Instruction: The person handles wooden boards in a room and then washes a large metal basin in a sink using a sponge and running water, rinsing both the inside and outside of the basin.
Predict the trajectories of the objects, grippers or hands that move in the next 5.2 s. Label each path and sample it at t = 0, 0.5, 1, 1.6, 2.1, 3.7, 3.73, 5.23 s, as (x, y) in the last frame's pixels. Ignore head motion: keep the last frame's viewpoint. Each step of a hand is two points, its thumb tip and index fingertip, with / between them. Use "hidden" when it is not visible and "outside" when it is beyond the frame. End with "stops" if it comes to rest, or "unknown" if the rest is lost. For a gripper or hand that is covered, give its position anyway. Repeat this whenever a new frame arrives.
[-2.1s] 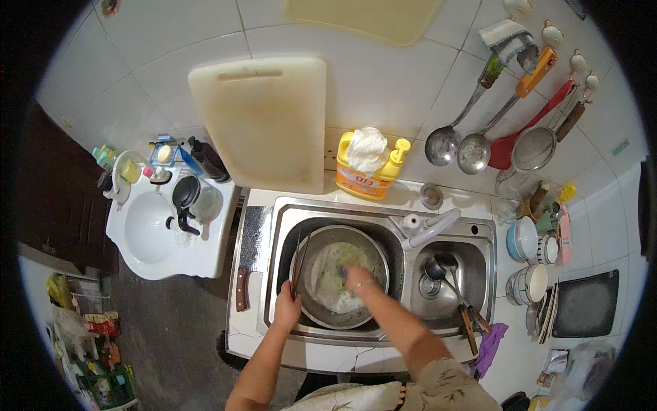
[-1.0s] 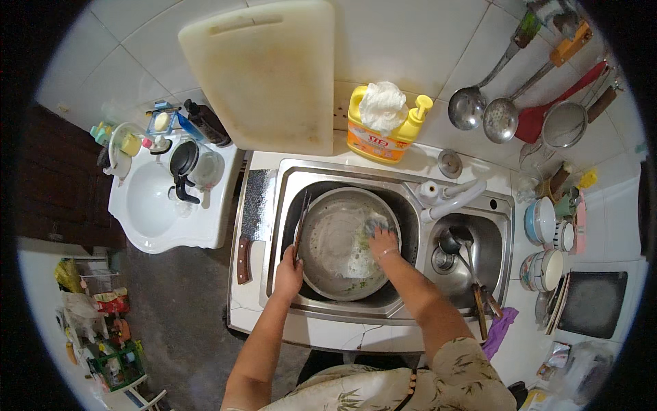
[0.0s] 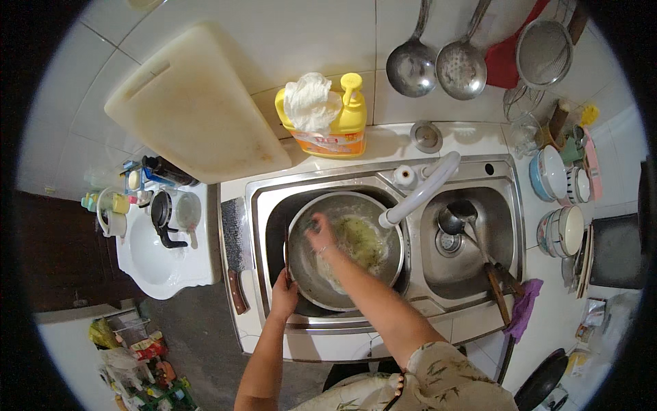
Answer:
steel wool scrubber: (312, 226) (300, 270) (346, 281) (359, 214) (317, 283) (325, 225) (319, 219) (313, 231)
pair of dark chopsticks: (286, 257) (284, 254) (286, 258) (296, 250) (289, 254) (295, 238) (296, 237) (290, 244)
right hand: (308, 236)/(313, 222) (303, 274)/(301, 258) (356, 287)/(349, 282) (353, 213)/(360, 208) (331, 285)/(323, 273) (335, 241)/(331, 237) (331, 234)/(325, 229) (308, 233)/(317, 221)

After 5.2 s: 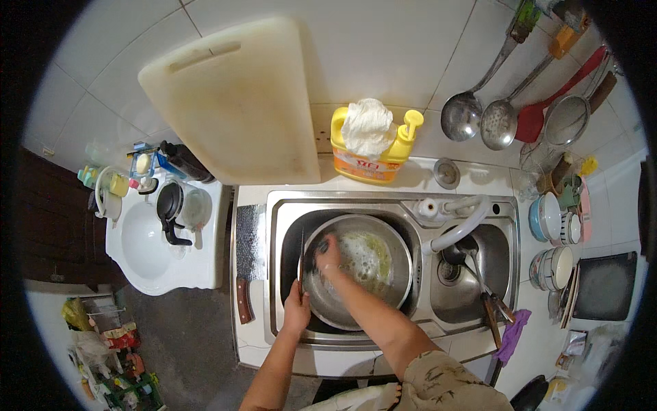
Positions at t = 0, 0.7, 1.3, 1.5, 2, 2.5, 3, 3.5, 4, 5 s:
large metal basin: (357, 271) (353, 273) (355, 269) (355, 269) (352, 283) (330, 299) (344, 294) (362, 268) stops
steel wool scrubber: (321, 247) (338, 262) (388, 249) (393, 256) (409, 287) (389, 322) (396, 304) (410, 267) (408, 226) (319, 283)
pair of dark chopsticks: (302, 257) (301, 259) (304, 261) (304, 259) (286, 225) (311, 178) (281, 207) (300, 259) (302, 257) (292, 264)
left hand: (306, 296)/(298, 282) (304, 293)/(295, 281) (307, 294)/(296, 280) (306, 292)/(294, 278) (285, 272)/(284, 263) (298, 229)/(294, 225) (276, 271)/(276, 253) (310, 290)/(301, 278) (311, 288)/(303, 275) (316, 304)/(314, 293)
right hand: (317, 248)/(326, 238) (353, 267)/(339, 257) (391, 258)/(400, 235) (392, 254)/(406, 237) (410, 271)/(409, 265) (377, 310)/(378, 319) (403, 289)/(399, 291) (414, 256)/(421, 232) (413, 208)/(422, 193) (325, 288)/(316, 275)

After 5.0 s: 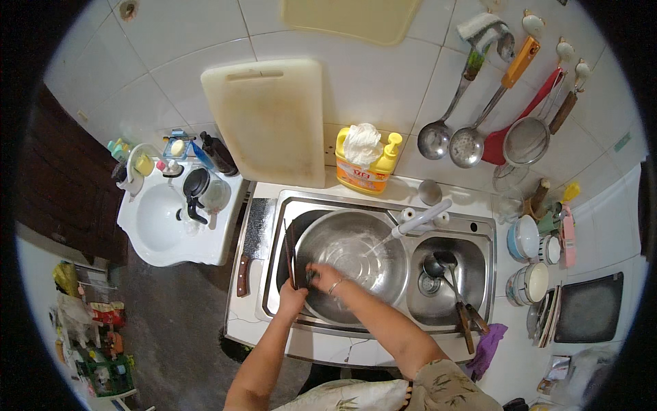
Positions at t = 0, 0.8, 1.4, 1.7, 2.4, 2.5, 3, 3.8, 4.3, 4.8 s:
large metal basin: (351, 265) (350, 263) (348, 270) (337, 270) (339, 272) (332, 282) (320, 275) (351, 268) (375, 269) (362, 263)
steel wool scrubber: (310, 274) (366, 279) (361, 263) (390, 259) (392, 283) (384, 295) (369, 304) (396, 278) (417, 285) (411, 273)
pair of dark chopsticks: (289, 253) (300, 256) (296, 260) (279, 259) (279, 229) (279, 226) (304, 174) (293, 253) (313, 247) (330, 266)
left hand: (305, 290)/(304, 281) (307, 282)/(304, 278) (307, 288)/(307, 282) (292, 294)/(292, 285) (283, 265)/(281, 257) (273, 266)/(274, 257) (292, 219)/(289, 209) (294, 275)/(294, 266) (318, 263)/(309, 261) (330, 298)/(334, 300)
right hand: (315, 280)/(308, 268) (371, 283)/(368, 278) (367, 267)/(366, 258) (399, 255)/(406, 242) (399, 271)/(398, 264) (388, 282)/(385, 275) (373, 297)/(372, 301) (403, 261)/(410, 256) (425, 267)/(432, 268) (421, 255)/(428, 254)

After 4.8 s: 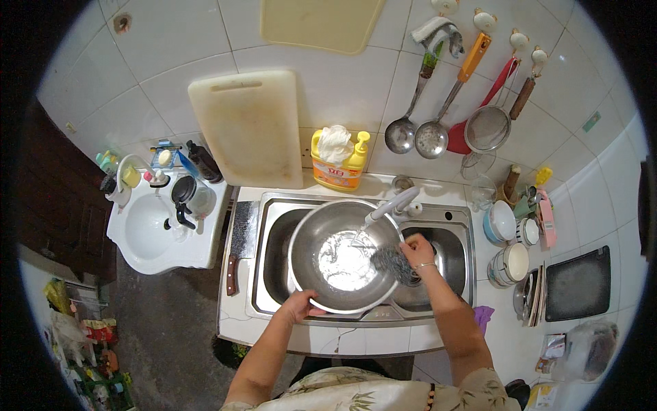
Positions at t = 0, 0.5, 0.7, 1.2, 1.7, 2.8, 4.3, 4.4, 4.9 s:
large metal basin: (346, 256) (320, 234) (316, 241) (322, 247) (321, 255) (337, 268) (305, 235) (314, 238) (319, 252)
steel wool scrubber: (393, 263) (301, 267) (337, 243) (354, 254) (347, 275) (309, 234) (308, 275) (307, 280) (310, 295)
pair of dark chopsticks: (314, 264) (335, 283) (344, 291) stops
left hand: (317, 292)/(321, 294) (298, 285)/(287, 269) (288, 285)/(272, 265) (284, 277)/(281, 269) (275, 277)/(274, 271) (310, 308)/(312, 308) (291, 278)/(296, 278) (294, 278)/(300, 279) (293, 289)/(295, 286)
right hand: (401, 245)/(407, 245) (312, 287)/(309, 270) (351, 255)/(342, 245) (362, 271)/(358, 270) (358, 291)/(355, 289) (310, 248)/(315, 224) (317, 288)/(314, 285) (317, 291)/(313, 288) (323, 311)/(321, 300)

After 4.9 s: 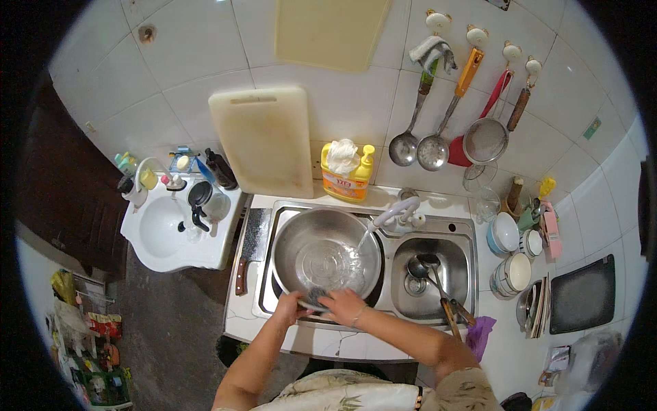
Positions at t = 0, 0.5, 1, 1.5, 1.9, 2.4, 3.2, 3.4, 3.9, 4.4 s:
large metal basin: (325, 258) (344, 268) (332, 262) (318, 253) (311, 240) (329, 252) (330, 258) (330, 271) (336, 271) (346, 280)
steel wool scrubber: (315, 298) (324, 304) (357, 260) (358, 241) (352, 255) (345, 273) (315, 294) (363, 290) (367, 275) (308, 256)
left hand: (299, 292)/(301, 290) (315, 305)/(316, 306) (308, 301)/(302, 289) (284, 293)/(267, 264) (278, 281)/(259, 257) (295, 291)/(281, 267) (303, 288)/(300, 285) (284, 281)/(283, 278) (302, 302)/(301, 298) (313, 314)/(313, 315)
right hand: (327, 314)/(325, 304) (333, 309)/(329, 299) (354, 271)/(359, 261) (358, 252)/(353, 244) (365, 274)/(362, 266) (354, 277)/(345, 267) (324, 309)/(318, 305) (369, 302)/(361, 300) (376, 292)/(373, 283) (312, 262)/(314, 250)

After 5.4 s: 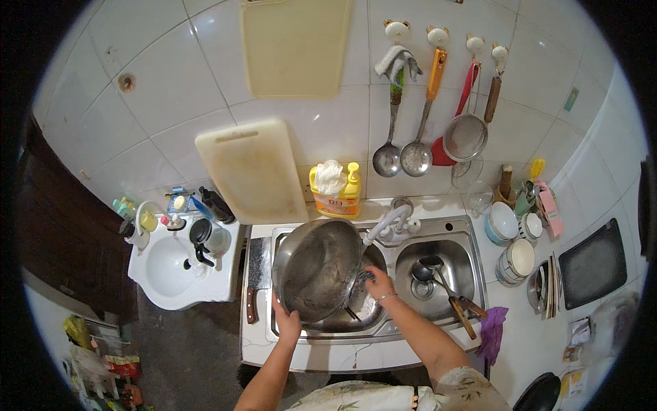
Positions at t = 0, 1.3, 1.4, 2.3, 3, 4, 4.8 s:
large metal basin: (318, 269) (368, 286) (368, 285) (353, 282) (332, 277) (337, 281) (327, 275)
steel wool scrubber: (365, 277) (438, 278) (436, 272) (411, 303) (388, 266) (368, 252) (365, 265)
left hand: (295, 312)/(277, 290) (328, 319)/(333, 321) (330, 317)/(334, 320) (338, 323)/(336, 308) (299, 281)/(304, 287) (311, 275)/(312, 284) (299, 276)/(305, 270)
right hand: (368, 281)/(366, 269) (422, 260)/(436, 267) (418, 257)/(432, 260) (402, 282)/(411, 282) (390, 265)/(390, 258) (364, 254)/(365, 245) (371, 268)/(367, 260)

